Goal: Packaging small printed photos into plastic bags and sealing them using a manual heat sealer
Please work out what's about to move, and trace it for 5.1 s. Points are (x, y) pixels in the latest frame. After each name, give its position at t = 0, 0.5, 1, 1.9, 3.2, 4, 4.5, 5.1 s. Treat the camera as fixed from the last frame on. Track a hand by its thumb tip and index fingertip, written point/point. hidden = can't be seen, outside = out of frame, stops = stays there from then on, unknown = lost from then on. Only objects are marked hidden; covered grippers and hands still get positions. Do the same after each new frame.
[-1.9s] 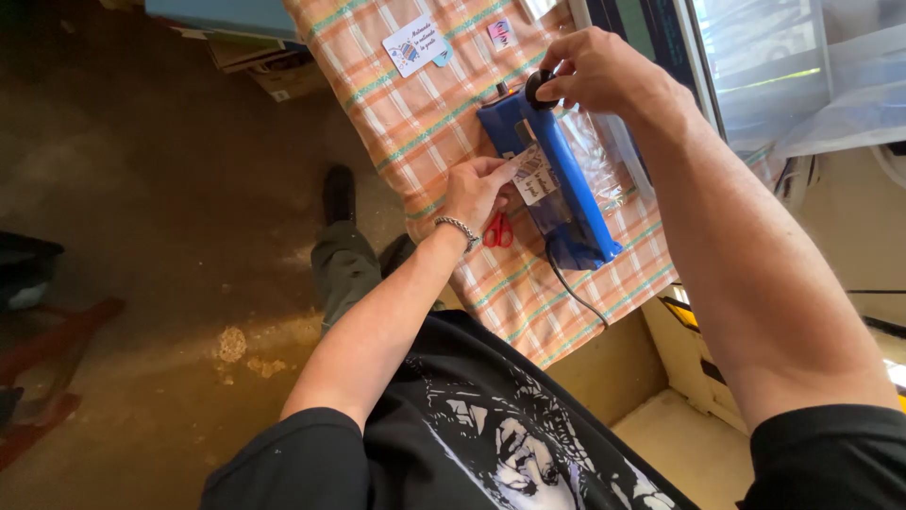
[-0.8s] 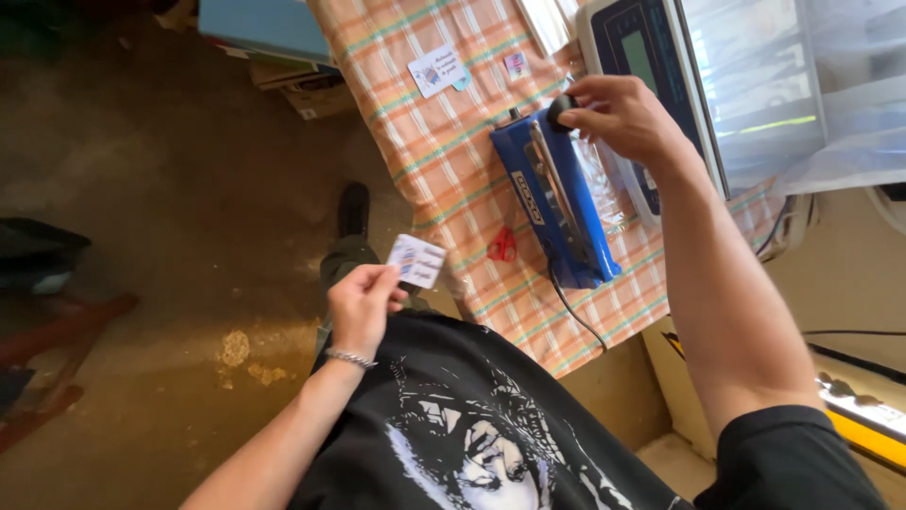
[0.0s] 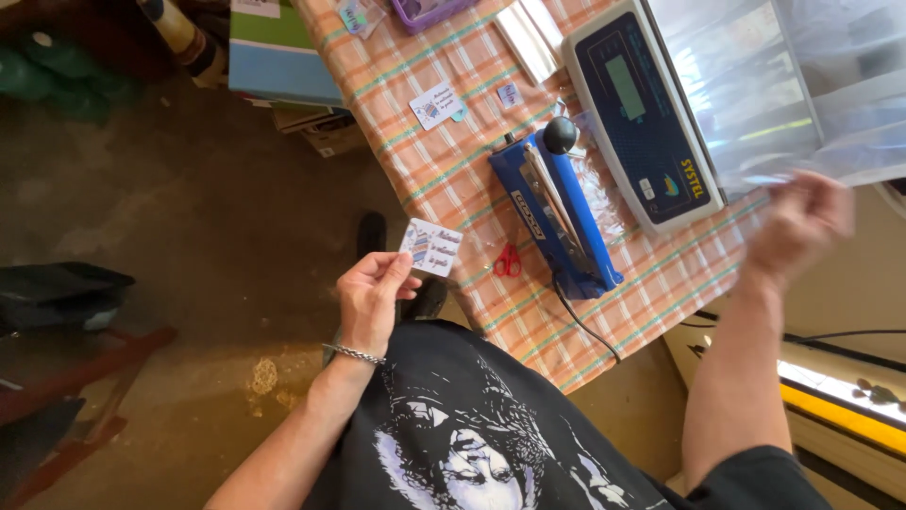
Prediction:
white printed card in plastic: (430, 248) (448, 248) (479, 249) (533, 198) (532, 205) (480, 231) (427, 241) (423, 227)
clear plastic bag: (757, 187) (586, 91) stops
left hand: (406, 257)/(411, 262) (422, 257)/(426, 264) (459, 255)/(454, 251) (519, 206)/(518, 215) (518, 198)/(518, 210) (462, 241)/(464, 244) (410, 256)/(414, 261) (405, 243)/(409, 250)
right hand: (800, 183)/(792, 180) (589, 100)/(640, 41) (500, 259)/(513, 217) (546, 139)/(542, 122) (531, 140)/(535, 133) (543, 136)/(548, 112) (545, 175)/(544, 177) (575, 182)/(581, 182)

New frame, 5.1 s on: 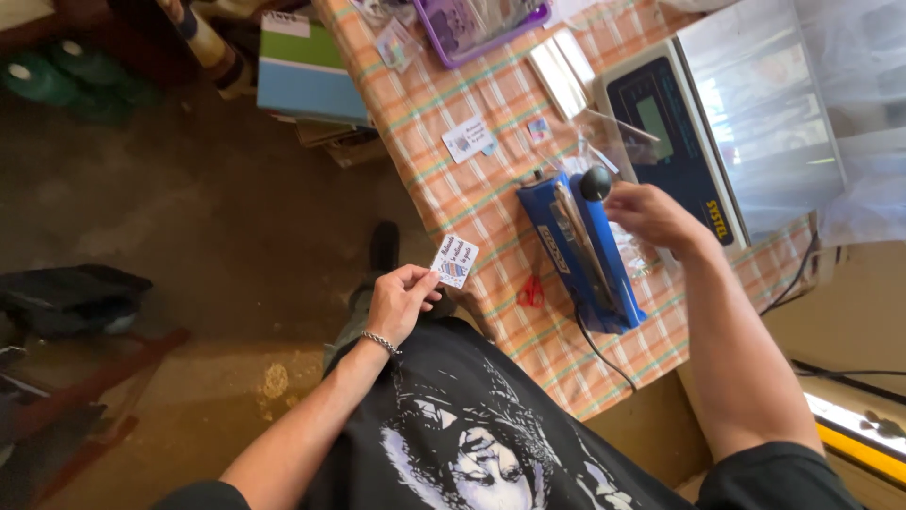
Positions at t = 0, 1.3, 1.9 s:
white printed card in plastic: (454, 261) outside outside
small bagged sticker: hidden (452, 248) (457, 223)
left hand: (436, 275)/(438, 280) outside (457, 232)/(458, 205)
right hand: (604, 220)/(610, 219) (467, 249)/(463, 242) (460, 234)/(462, 217)

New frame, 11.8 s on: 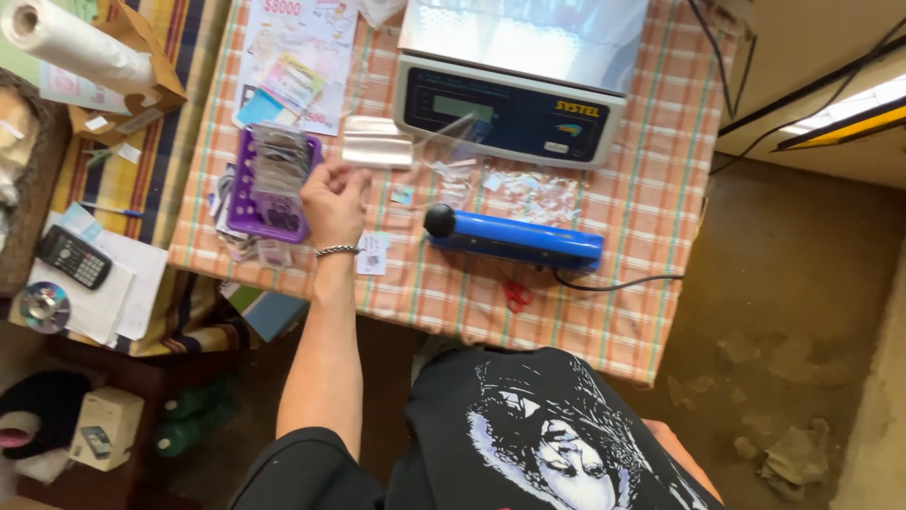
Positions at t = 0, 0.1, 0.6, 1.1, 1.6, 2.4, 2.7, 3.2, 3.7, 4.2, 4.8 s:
clear plastic bag: (450, 142) (450, 142) (453, 134) (436, 116) (398, 218) (427, 303) (435, 281) (446, 259) (435, 316) (463, 296) (452, 294)
left hand: (365, 173)/(357, 168) (359, 183)/(349, 174) (485, 187)/(448, 182) (415, 146)/(414, 144) (368, 240)/(394, 225) (408, 294)/(392, 241) (399, 283)/(379, 238) (345, 269)/(322, 245) (427, 329)/(393, 278) (444, 304)/(449, 307) (425, 289)/(434, 298)
right hand: (632, 442)/(620, 445) (620, 426)/(611, 431) (559, 445)/(559, 460) unknown

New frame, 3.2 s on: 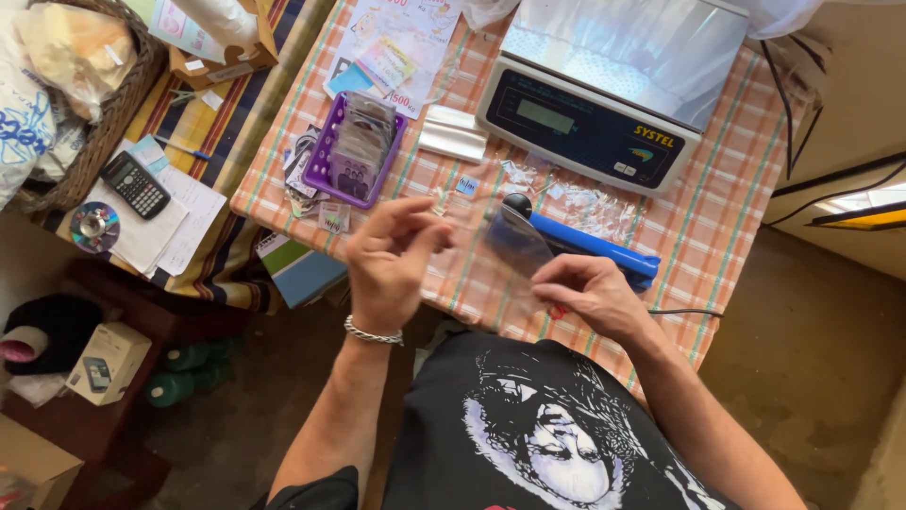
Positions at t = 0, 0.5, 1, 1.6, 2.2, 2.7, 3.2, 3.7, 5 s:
white printed card: (428, 234) (428, 234) (428, 234) (428, 234) (429, 238) (413, 226) (587, 242) (590, 254) (608, 272)
clear plastic bag: (520, 248) (508, 296) (532, 284) (522, 281) (584, 268) (579, 271) (638, 243) (592, 265) (646, 276)
left hand: (450, 227)/(436, 200) (498, 307)/(476, 252) (516, 287)/(519, 291) (500, 270)/(507, 280) (433, 251)/(414, 240) (410, 235)/(397, 226) (597, 221)/(599, 226) (551, 266)/(564, 272) (623, 313)/(633, 281)
right hand: (535, 290)/(534, 283) (539, 284)/(536, 280) (557, 274)/(536, 269) (538, 286)/(547, 276) (626, 299)/(628, 287) (631, 297)/(625, 287) (605, 279)/(597, 271) (613, 264)/(611, 264) (718, 270)/(723, 268)

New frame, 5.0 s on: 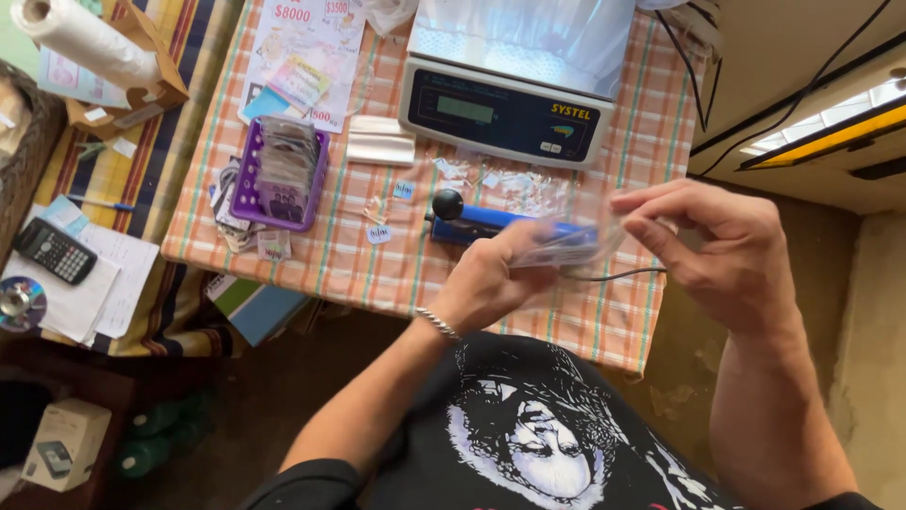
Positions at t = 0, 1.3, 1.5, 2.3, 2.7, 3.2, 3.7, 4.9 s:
white printed card: (535, 248) (463, 342) (442, 340) (380, 301) (412, 325) (372, 340) (417, 321) (444, 325)
clear plastic bag: (573, 245) (499, 308) (481, 310) (433, 253) (454, 286) (447, 305) (497, 320) (458, 347)
left hand: (560, 284)/(564, 252) (440, 340)/(440, 348) (378, 332)/(381, 343) (350, 329)/(353, 334) (336, 326)/(343, 323) (408, 335)/(405, 282) (441, 337)/(448, 335) (431, 354)/(429, 354)
right hand: (628, 226)/(632, 224) (552, 301)/(549, 290) (535, 302)/(529, 291) (488, 274)/(492, 273) (507, 269)/(511, 268) (529, 306)/(525, 305) (622, 295)/(621, 290) (475, 327)/(477, 329)

